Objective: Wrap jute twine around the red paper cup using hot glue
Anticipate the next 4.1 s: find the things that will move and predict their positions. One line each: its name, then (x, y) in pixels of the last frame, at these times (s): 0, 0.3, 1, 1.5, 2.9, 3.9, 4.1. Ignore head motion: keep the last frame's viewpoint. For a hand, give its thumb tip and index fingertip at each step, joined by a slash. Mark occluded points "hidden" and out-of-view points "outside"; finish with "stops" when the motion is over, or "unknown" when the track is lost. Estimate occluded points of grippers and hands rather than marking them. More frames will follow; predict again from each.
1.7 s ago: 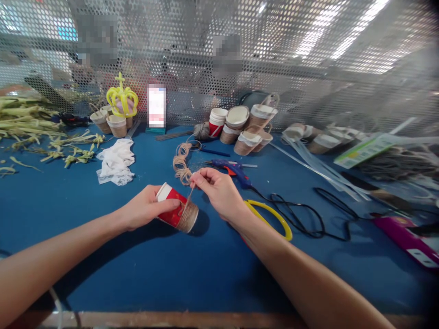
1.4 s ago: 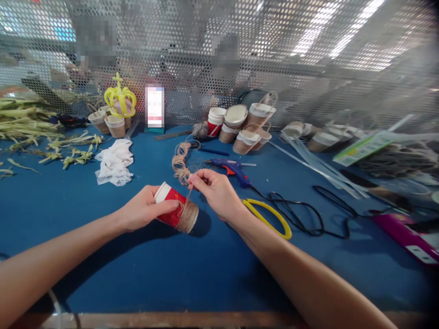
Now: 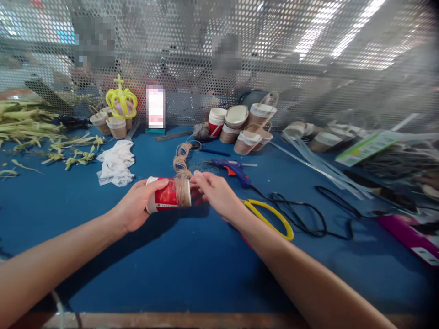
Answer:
blue hot glue gun: (233, 169) (233, 169) (233, 169) (233, 169) (225, 166) (224, 171) (227, 171)
left hand: (171, 182)/(177, 184) (168, 180)/(175, 179) (174, 185)/(176, 183) (172, 182)/(176, 185) (175, 191)/(174, 190) (170, 206)/(175, 206) (170, 208)/(171, 211)
right hand: (192, 173)/(190, 186) (181, 195)/(181, 186) (186, 186)/(190, 189) (185, 191)/(190, 198) (227, 163)/(227, 170) (219, 192)/(214, 190) (217, 187)/(215, 196)

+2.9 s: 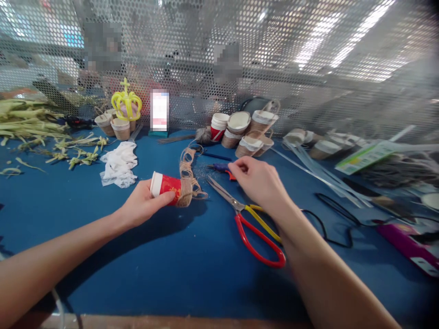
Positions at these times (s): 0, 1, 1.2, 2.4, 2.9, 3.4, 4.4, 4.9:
red paper cup wrapped in twine: (171, 189) (173, 199) (173, 199) (165, 187) stops
blue hot glue gun: (228, 170) (228, 176) (231, 176) (215, 202) (215, 202) (217, 199) stops
left hand: (178, 194)/(177, 193) (172, 209)/(177, 208) (172, 210)/(174, 213) (168, 195)/(175, 192) (169, 194)/(177, 193) (169, 197)/(176, 195) stops
right hand: (229, 168)/(229, 174) (222, 196)/(216, 194) (220, 190)/(218, 200) (207, 210)/(207, 213) (207, 209)/(210, 216) (209, 205)/(207, 209) stops

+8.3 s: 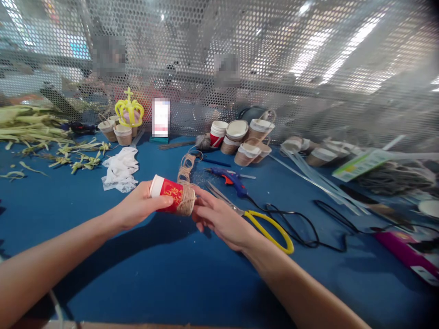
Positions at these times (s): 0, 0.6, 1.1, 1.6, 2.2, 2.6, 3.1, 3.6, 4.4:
red paper cup wrapped in twine: (172, 196) (178, 209) (181, 220) (180, 219) (181, 220) (181, 220) (182, 221) (181, 221) (177, 205)
loose bundle of jute twine: (186, 169) (188, 174) (189, 176) (190, 177) (189, 178) (189, 178) (190, 177) (191, 177) (191, 174)
left hand: (177, 200)/(182, 196) (178, 212)/(181, 212) (180, 226)/(180, 224) (179, 224)/(181, 223) (178, 225)/(181, 223) (178, 225)/(180, 223) (178, 229)/(182, 227) (180, 230)/(179, 229) (184, 206)/(190, 198)
right hand: (193, 208)/(187, 185) (202, 197)/(201, 186) (196, 200)/(197, 194) (198, 198)/(199, 194) (197, 199)/(196, 195) (197, 199)/(194, 197) (193, 203)/(191, 201) (190, 206)/(187, 204) (191, 209)/(192, 197)

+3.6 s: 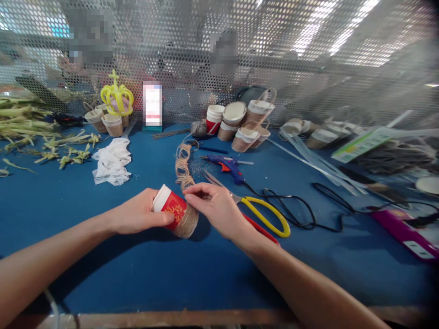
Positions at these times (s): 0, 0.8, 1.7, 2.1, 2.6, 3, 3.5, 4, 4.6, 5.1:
red paper cup wrapped in twine: (176, 211) (171, 195) (171, 195) (172, 196) (171, 194) (167, 191) (172, 194) (170, 189) (172, 195) (174, 204)
loose bundle of jute twine: (183, 165) (183, 162) (183, 162) (183, 162) (182, 162) (182, 158) (182, 160) (184, 157) (185, 161) (181, 161)
left hand: (174, 221)/(174, 219) (177, 195)/(184, 187) (177, 196)/(185, 187) (178, 199)/(185, 188) (176, 199)/(186, 187) (170, 183)/(177, 180) (177, 191)/(183, 187) (175, 189)/(178, 185) (178, 192)/(186, 194) (180, 195)/(179, 207)
right hand: (185, 196)/(182, 194) (185, 198)/(187, 186) (184, 198)/(187, 188) (185, 199)/(189, 189) (185, 198)/(188, 187) (197, 186)/(193, 183) (184, 199)/(188, 194) (203, 180)/(198, 188) (190, 190)/(194, 199) (198, 176)/(186, 177)

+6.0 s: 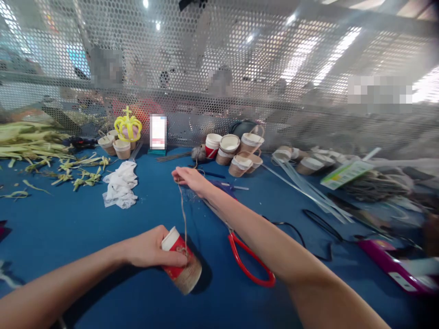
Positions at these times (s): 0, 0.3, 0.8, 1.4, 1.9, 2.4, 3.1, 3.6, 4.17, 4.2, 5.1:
red paper cup wrapped in twine: (181, 261) (179, 249) (173, 226) (177, 233) (173, 244) (173, 227) (169, 214) stops
blue hot glue gun: (225, 187) (225, 187) (225, 187) (225, 187) (225, 187) (225, 189) (232, 184) (215, 219) (215, 225) stops
loose bundle of jute twine: (181, 180) (178, 171) (182, 167) stops
left hand: (191, 260)/(181, 269) (186, 245)/(177, 257) (179, 214)/(180, 223) (182, 228)/(178, 235) (179, 221)/(179, 222) (175, 212)/(170, 230) (172, 202)/(166, 217) (171, 206)/(177, 216) (171, 208)/(176, 219) stops
right hand: (175, 166)/(171, 174) (167, 159)/(167, 156) (188, 208)/(185, 220) (185, 208)/(177, 209) (160, 213)/(151, 211) (223, 185)/(226, 188) (221, 195)/(224, 204) (206, 225)/(206, 224) (207, 231)/(207, 233) (207, 231)/(207, 233) (211, 231)/(208, 230)

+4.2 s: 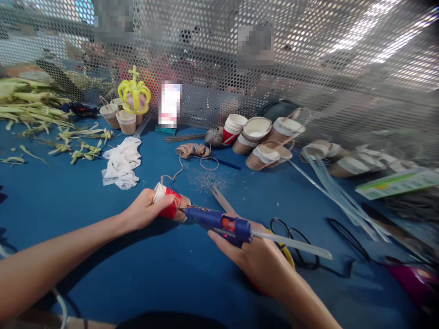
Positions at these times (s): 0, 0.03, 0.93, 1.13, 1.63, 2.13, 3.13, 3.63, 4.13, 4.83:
blue hot glue gun: (224, 225) (223, 225) (225, 223) (226, 220) (227, 219) (229, 218) (224, 226) (224, 225) (227, 214) (226, 211)
left hand: (175, 197)/(179, 210) (175, 197)/(179, 210) (176, 200)/(179, 211) (174, 201)/(173, 214) (175, 202)/(176, 213) (174, 203)/(169, 219) (177, 198)/(179, 210) (175, 200)/(177, 212) (174, 206)/(161, 220) (174, 209)/(161, 221)

